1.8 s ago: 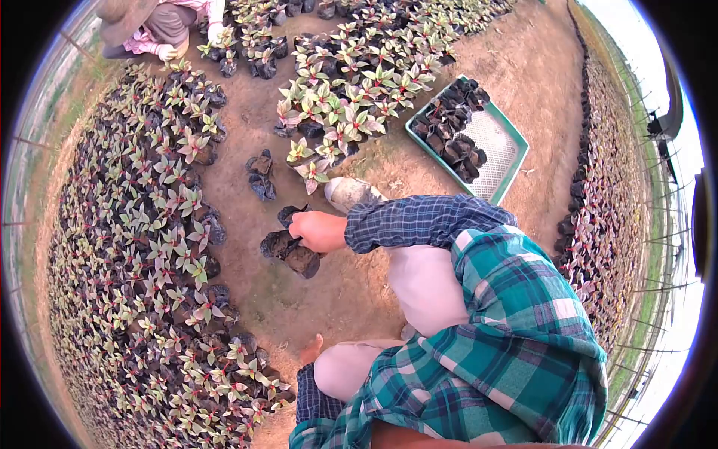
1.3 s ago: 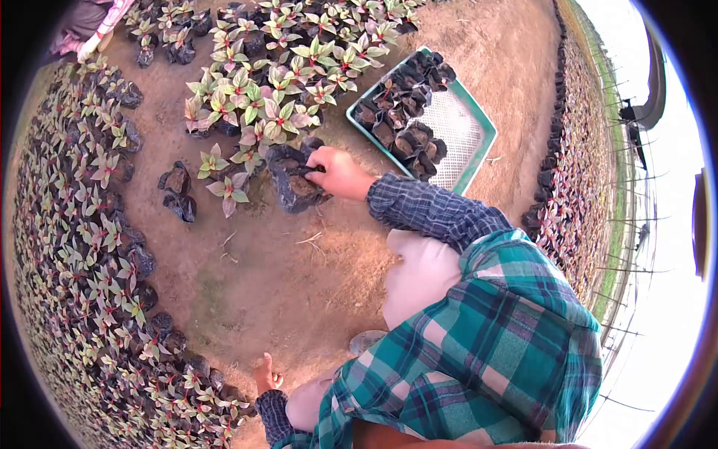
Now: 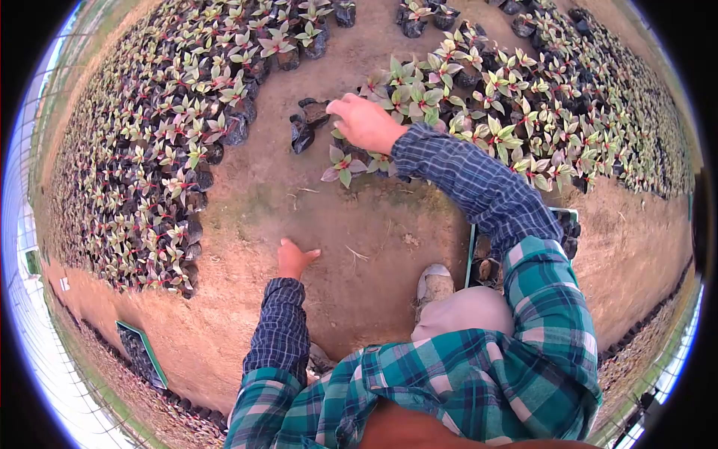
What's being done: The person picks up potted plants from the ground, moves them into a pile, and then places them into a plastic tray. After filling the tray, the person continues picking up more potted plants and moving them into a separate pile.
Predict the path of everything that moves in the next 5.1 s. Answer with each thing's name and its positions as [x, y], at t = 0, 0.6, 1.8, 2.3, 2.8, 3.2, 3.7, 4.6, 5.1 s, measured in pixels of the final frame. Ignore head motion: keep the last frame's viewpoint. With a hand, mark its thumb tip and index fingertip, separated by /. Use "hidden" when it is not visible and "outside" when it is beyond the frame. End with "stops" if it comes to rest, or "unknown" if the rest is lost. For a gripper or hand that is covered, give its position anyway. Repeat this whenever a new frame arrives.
bunch of black soil-filled pots: [306, 123] [315, 128] [507, 231] hidden hidden hidden hidden hidden hidden
green plastic tray: [522, 247] [522, 247] [522, 247] [522, 247] [571, 270] [563, 252] stops
pair of potted seedlings: [342, 161] [342, 161] [342, 161] [342, 161] [342, 161] [351, 153] [257, 203] [201, 282] [201, 282]
left hand: [317, 254]/[287, 244] [313, 254]/[287, 242] [318, 253]/[289, 246] [317, 252]/[291, 246] [338, 232]/[334, 228] [340, 159]/[344, 147] [265, 205]/[261, 204] [359, 149]/[364, 142] [393, 157]/[406, 147]
right hand: [339, 123]/[333, 117] [323, 140]/[328, 133] [507, 233]/[508, 230] [444, 243]/[454, 243] [524, 239]/[531, 243] [463, 230]/[470, 233] [427, 233]/[434, 233] stops

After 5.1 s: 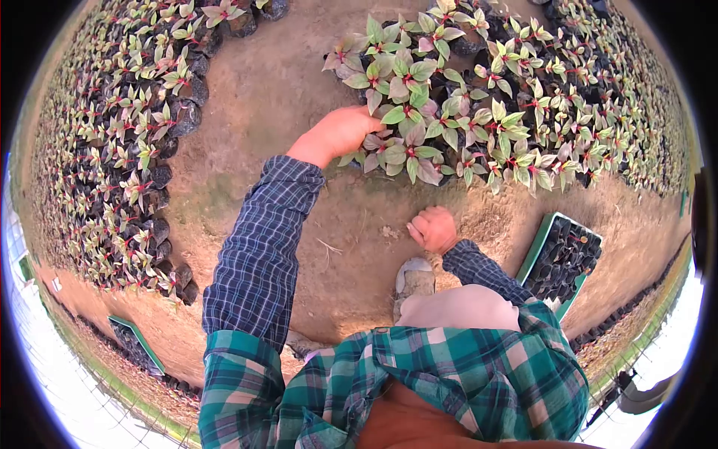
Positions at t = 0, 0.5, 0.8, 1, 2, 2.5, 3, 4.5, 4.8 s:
pair of potted seedlings: [370, 148] [239, 177] [170, 248] [173, 251] [152, 255] hidden hidden hidden hidden
pair of potted seedlings: [351, 62] [351, 62] [351, 62] [351, 62] [281, 107] [166, 198] [164, 207] [164, 207] hidden
pair of potted green seedlings: hidden hidden hidden [391, 56] [391, 56] [391, 56] [390, 54] [396, 95] [244, 129]
left hand: [369, 142]/[386, 129] [246, 176]/[235, 172] [182, 245]/[177, 242] [172, 246]/[176, 244] [286, 111]/[278, 116] [173, 199]/[175, 202] [374, 80]/[367, 65] [389, 109]/[390, 96] [252, 151]/[248, 135]
right hand: [411, 226]/[420, 227] [407, 226]/[417, 229] [408, 227]/[417, 228] [411, 224]/[420, 226] [409, 225]/[418, 228] [411, 225]/[421, 227] [410, 225]/[421, 228] [412, 226]/[421, 225] [422, 207]/[420, 179]

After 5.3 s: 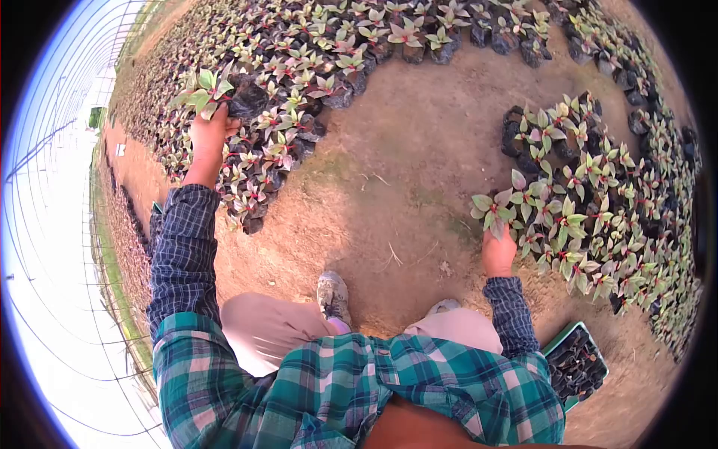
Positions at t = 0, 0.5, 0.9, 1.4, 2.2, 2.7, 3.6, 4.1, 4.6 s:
pair of potted green seedlings: [221, 95] [264, 239] [263, 248] [263, 234] stops
pair of potted seedlings: [495, 211] [477, 189] [305, 174] [289, 199] [283, 196] stops
pair of small potted seedlings: hidden hidden hidden [457, 133] [509, 131] [314, 152] [322, 161] stops
black-potted seedling bunch: hidden hidden hidden hidden hidden [484, 117] [495, 117] [343, 115] [350, 112]
left hand: [225, 105]/[224, 108] [271, 247]/[272, 248] [283, 253]/[278, 249] [279, 235]/[282, 239] [365, 220]/[359, 198] [370, 218]/[363, 191] [366, 220]/[360, 197] stops
right hand: [489, 229]/[493, 221] [479, 216]/[484, 214] [328, 191]/[324, 185] [300, 205]/[295, 200] [514, 154]/[525, 152] [327, 170]/[327, 166] [494, 130]/[500, 127] [356, 136]/[353, 130] [507, 222]/[523, 216]

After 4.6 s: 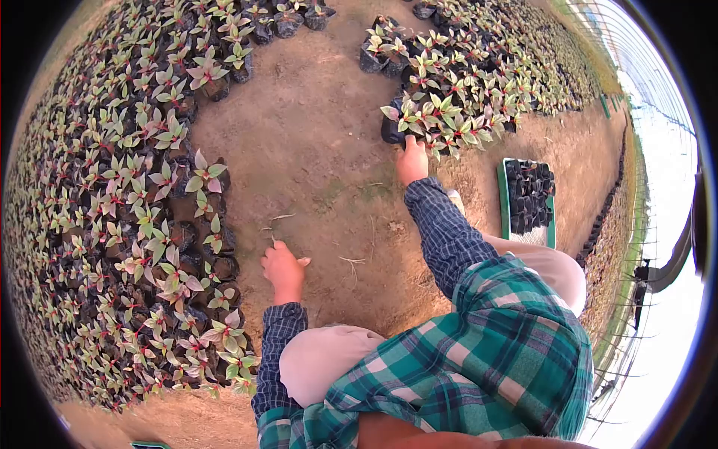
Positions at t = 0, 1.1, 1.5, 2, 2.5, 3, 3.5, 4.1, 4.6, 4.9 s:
black-potted seedling bunch: [398, 121] [204, 130] stops
seedling in black pot: [375, 54] [375, 54] [356, 57] [244, 87] stops
small black-potted seedlings: hidden hidden hidden [376, 36] [379, 39] [316, 71] [249, 131] stops
pair of potted seedlings: hidden hidden hidden hidden hidden hidden [402, 105] [403, 105] [306, 146] [251, 186]
right hand: [404, 151]/[411, 136] [339, 72]/[351, 64] [350, 69]/[358, 68] [272, 88]/[274, 79] [375, 52]/[375, 49] [339, 73]/[337, 70] [279, 138]/[269, 136] [396, 117]/[405, 105] [322, 156]/[323, 148] [272, 192]/[263, 191]

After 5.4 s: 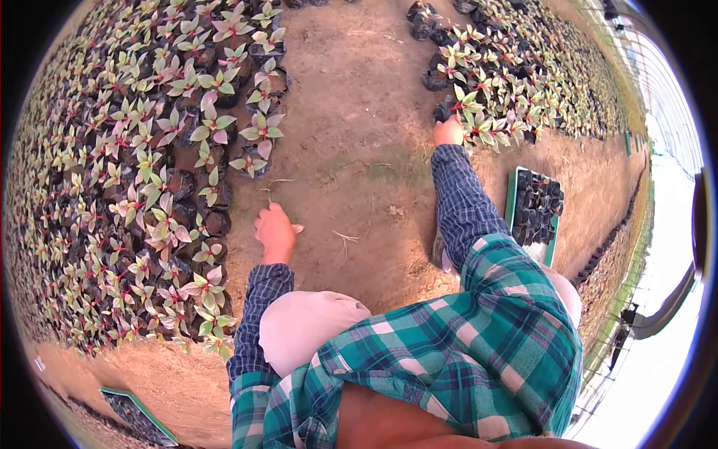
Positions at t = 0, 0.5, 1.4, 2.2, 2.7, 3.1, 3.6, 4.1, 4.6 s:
pair of potted green seedlings: [452, 111] [277, 194] [243, 221] stops
pair of potted seedlings: [438, 76] [439, 74] [442, 71] [333, 176] [243, 282] stops
small seedling in black pot: hidden hidden hidden hidden hidden hidden [457, 110] [330, 203] [252, 327]
small seedling in black pot: hidden hidden hidden hidden hidden hidden [467, 107] [348, 193] [282, 284]
left hand: [298, 229]/[275, 210] [309, 241]/[289, 230] [314, 246]/[297, 229] [314, 251]/[299, 239] [337, 273]/[330, 270] [341, 273]/[334, 272] [339, 274]/[334, 272] [319, 267]/[311, 254] [255, 328]/[251, 321]
right hand: [437, 123]/[451, 119] [291, 208]/[286, 198] [443, 72]/[448, 64] [341, 177]/[350, 173] [258, 271]/[259, 263] [438, 126]/[449, 117] [454, 117]/[465, 112] [347, 216]/[349, 211] [296, 307]/[286, 301]

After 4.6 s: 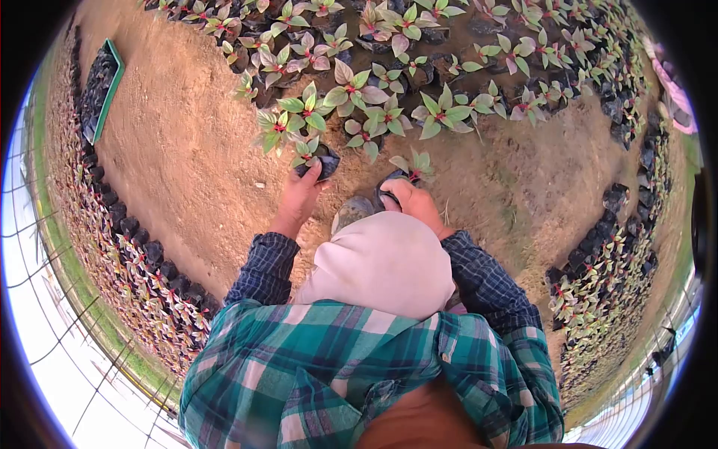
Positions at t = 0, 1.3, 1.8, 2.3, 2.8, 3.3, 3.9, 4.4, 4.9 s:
small seedling in black pot: [314, 159] [345, 173] [345, 173] [345, 173] [345, 173] [345, 173] hidden hidden hidden
pair of potted seedlings: hidden hidden [561, 290] [573, 280] [578, 235] [441, 150] [417, 160] stops
seedling in black pot: hidden hidden hidden hidden hidden hidden [605, 266] [607, 250] [592, 209]
left hand: [320, 164]/[320, 155] [376, 180]/[381, 189] [383, 166]/[380, 174] [388, 172]/[383, 178] [354, 202]/[353, 204] [347, 215]/[351, 216] [384, 185]/[381, 188] [402, 192]/[393, 192] [370, 218]/[364, 215]
right hand: [385, 201]/[387, 189] [532, 257]/[532, 245] [535, 279]/[543, 273] [563, 274]/[575, 271] [571, 238]/[572, 242] [449, 184]/[448, 176] [548, 207]/[550, 200] [590, 239]/[596, 245] [576, 203]/[575, 205]

